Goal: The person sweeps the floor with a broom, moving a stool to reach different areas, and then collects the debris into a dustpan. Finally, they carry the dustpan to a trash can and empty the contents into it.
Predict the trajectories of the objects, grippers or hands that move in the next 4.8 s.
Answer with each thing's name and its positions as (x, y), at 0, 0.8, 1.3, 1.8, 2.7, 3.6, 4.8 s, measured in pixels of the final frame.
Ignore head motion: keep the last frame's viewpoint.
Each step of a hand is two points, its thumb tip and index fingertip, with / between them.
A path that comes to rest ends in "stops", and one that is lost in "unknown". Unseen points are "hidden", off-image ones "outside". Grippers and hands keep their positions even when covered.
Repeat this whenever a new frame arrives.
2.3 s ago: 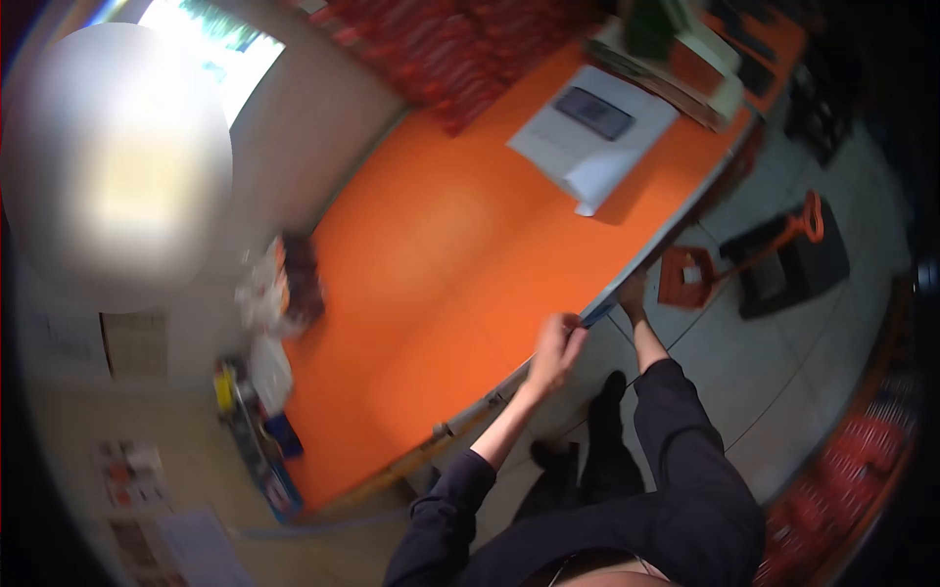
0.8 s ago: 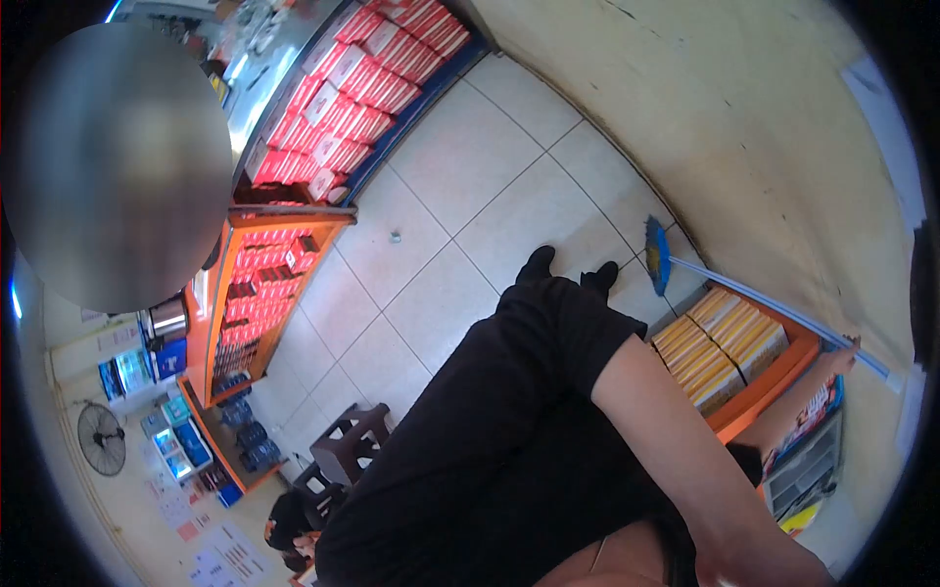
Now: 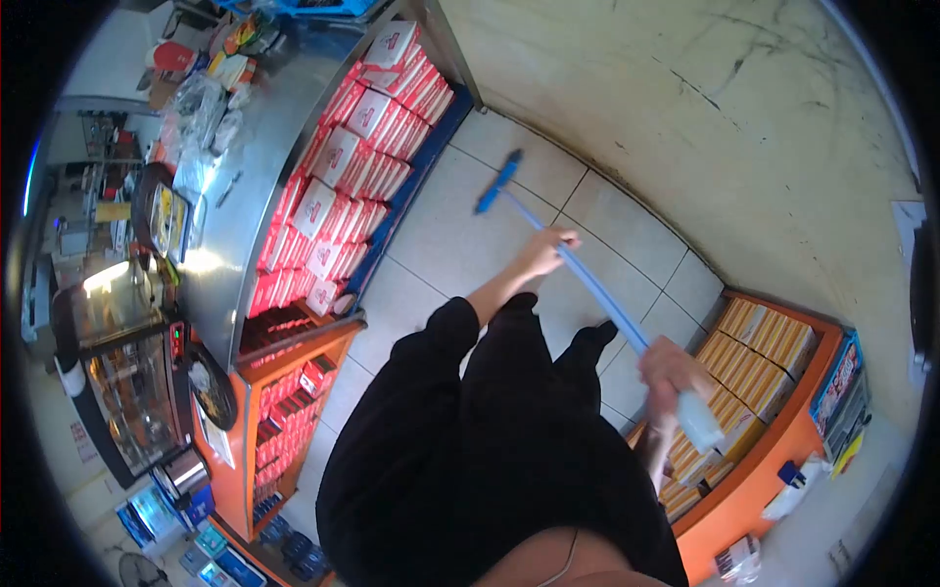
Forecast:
blue broom with long pale handle: (570, 258) (461, 377) (403, 482) (407, 483) (359, 532) (316, 500) (299, 537)
left hand: (577, 246)/(569, 245) (490, 352)/(480, 351) (431, 448)/(429, 445) (427, 440)/(428, 433) (383, 501)/(384, 493) (333, 475)/(331, 464) (317, 512)/(318, 506)
right hand: (650, 386)/(655, 389) (461, 508)/(467, 504) (373, 562)/(373, 561) (372, 537)/(369, 537) (322, 565)/(316, 564) (282, 542)/(278, 545) (267, 557)/(267, 559)

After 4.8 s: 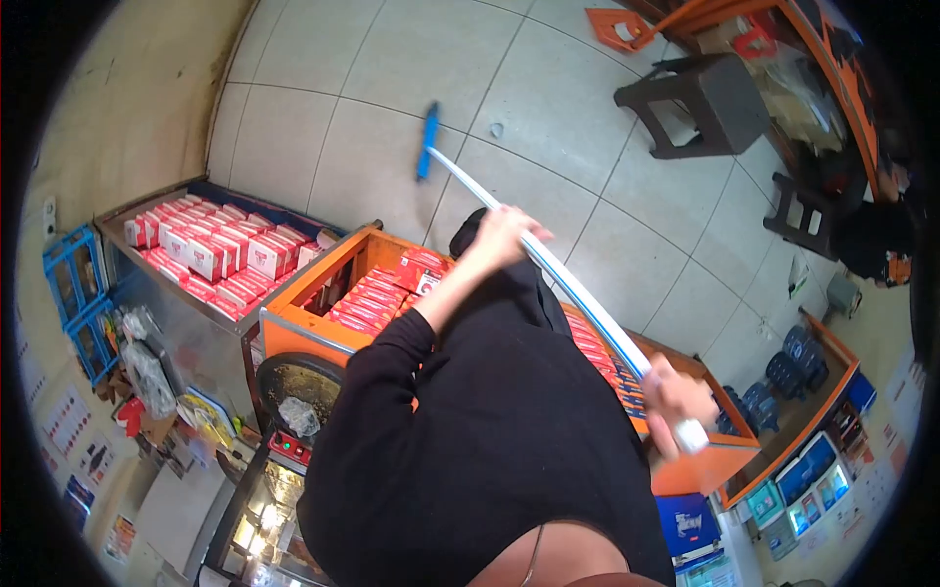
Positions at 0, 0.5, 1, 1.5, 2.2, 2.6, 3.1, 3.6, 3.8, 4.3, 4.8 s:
blue broom with long pale handle: (523, 238) (616, 260) (520, 109) (668, 96) (693, 88) outside (630, 19) (662, 53) outside outside outside
orange long-handled dustpan: (640, 29) (640, 29) (640, 29) (640, 29) (640, 29) (640, 29) (640, 29) (640, 29) (640, 29) (637, 16) outside
left hand: (545, 232)/(533, 230) (624, 263)/(613, 257) (510, 116)/(515, 102) (662, 155)/(648, 151) (680, 157)/(666, 154) (533, 1)/outside (641, 73)/(620, 72) (690, 59)/(664, 61) outside/(638, 4) outside outside
right hand: (644, 398)/(659, 404) (691, 392)/(696, 410) (604, 215)/(619, 222) (836, 188)/(842, 228) (811, 98)/(827, 125) outside (752, 40)/(764, 50) unknown

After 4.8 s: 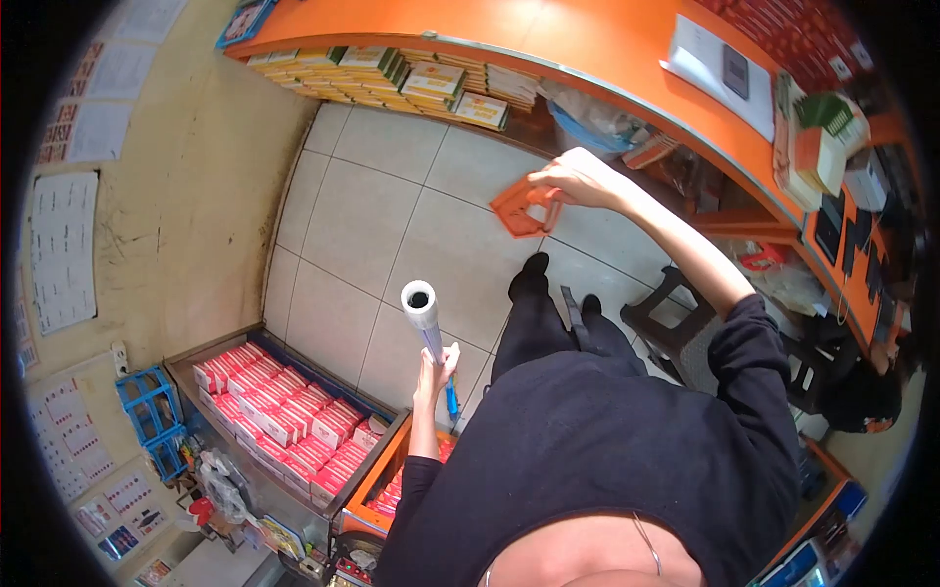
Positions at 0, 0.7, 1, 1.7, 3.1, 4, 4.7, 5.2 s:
blue broom with long pale handle: (435, 349) (424, 306) (452, 259) (490, 209) (639, 280) (646, 374) (643, 380) (625, 503)
orange long-handled dustpan: (532, 203) (397, 168) stops
left hand: (457, 341)/(453, 363) (432, 279)/(432, 296) (462, 236)/(457, 252) (498, 196)/(493, 206) (641, 305)/(624, 300) (629, 362)/(630, 360) (618, 371)/(618, 369) (607, 494)/(601, 486)
right hand: (554, 196)/(544, 180) (325, 140)/(317, 136) (328, 124)/(302, 125) (369, 97)/(367, 121) (704, 405)/(688, 424) (633, 481)/(622, 478) (631, 485)/(627, 484) outside

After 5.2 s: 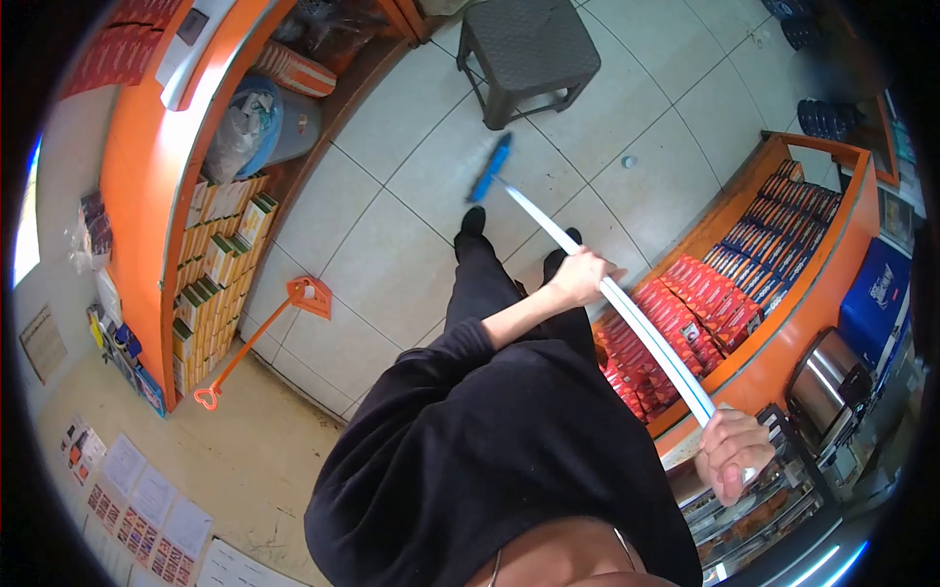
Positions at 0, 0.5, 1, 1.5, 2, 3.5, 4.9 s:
blue broom with long pale handle: (602, 282) (638, 276) (699, 324) (691, 314) (614, 297) (602, 54) outside
dark gray plastic stool: (527, 54) (527, 54) (527, 54) (527, 54) (527, 54) (527, 85) (371, 157)
left hand: (617, 275)/(603, 276) (626, 246)/(613, 253) (693, 285)/(683, 297) (684, 267)/(674, 280) (598, 262)/(595, 267) (458, 99)/(475, 98) (569, 8)/(562, 12)
right hand: (725, 457)/(719, 460) (740, 355)/(746, 355) (817, 414)/(818, 403) (778, 415)/(782, 408) (749, 335)/(743, 334) unknown

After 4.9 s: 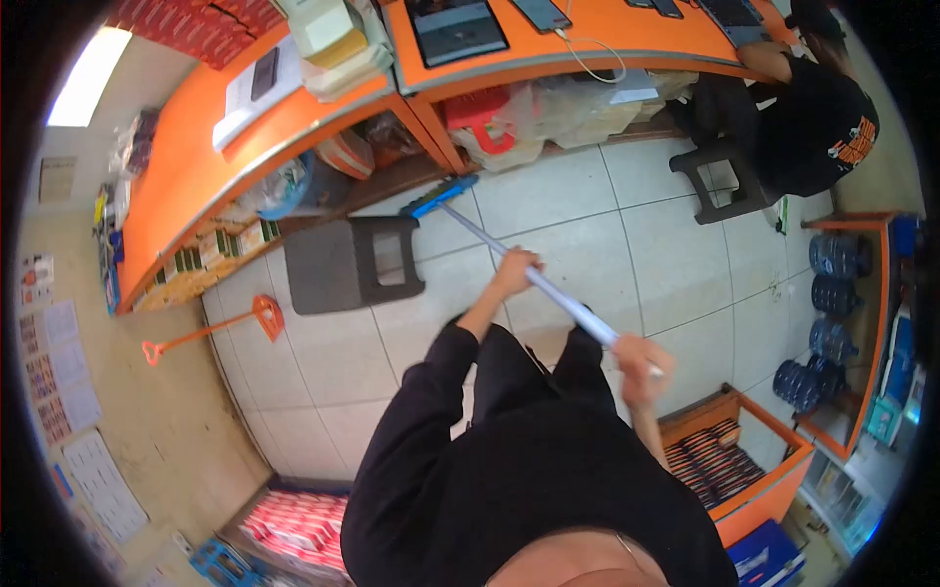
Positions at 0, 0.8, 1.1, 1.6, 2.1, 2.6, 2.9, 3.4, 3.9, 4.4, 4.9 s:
blue broom with long pale handle: (529, 273) (613, 324) (703, 369) (489, 434) (519, 529) (483, 532) (557, 532) (630, 504) (599, 504) (687, 501) (609, 505)
left hand: (547, 268)/(538, 270) (605, 307)/(596, 310) (701, 342)/(686, 350) (496, 398)/(490, 402) (542, 485)/(536, 488) (500, 495)/(500, 496) (574, 492)/(572, 490) (632, 459)/(629, 460) (591, 462)/(588, 463) (702, 459)/(689, 463) (605, 465)/(597, 469)
right hand: (640, 361)/(635, 373) (714, 382)/(712, 382) (814, 453)/(813, 447) (567, 466)/(566, 464) outside (514, 570)/(527, 566) outside/(627, 582) (705, 538)/(710, 527) (685, 525)/(686, 517) (766, 553)/(768, 544) (679, 516)/(682, 514)

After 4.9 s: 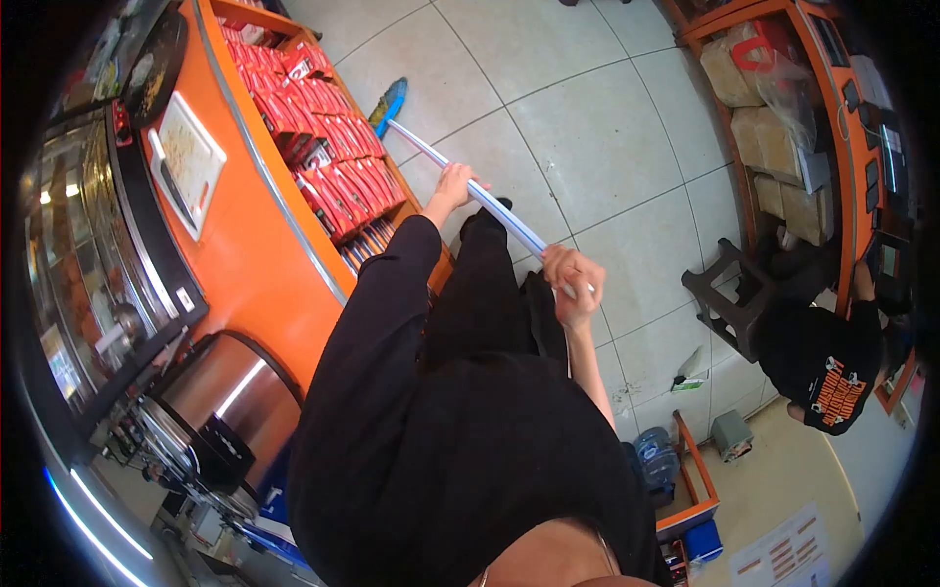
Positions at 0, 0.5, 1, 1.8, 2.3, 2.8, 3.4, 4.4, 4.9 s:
blue broom with long pale handle: (470, 188) (588, 361) (590, 338) (640, 244) (706, 320) (690, 179) (743, 180) (778, 148) (776, 210)
left hand: (491, 186)/(475, 182) (595, 339)/(577, 337) (594, 314)/(584, 309) (611, 234)/(604, 225) (675, 335)/(661, 322) (661, 203)/(654, 199) (709, 190)/(706, 182) (741, 157)/(733, 146) (737, 222)/(734, 209)
right hand: (573, 272)/(566, 282) (670, 470)/(663, 467) (641, 447)/(642, 445) (681, 361)/(681, 368) (752, 510)/(735, 517) (760, 290)/(755, 307) (786, 302)/(782, 308) (813, 231)/(811, 242) (810, 285)/(806, 287)

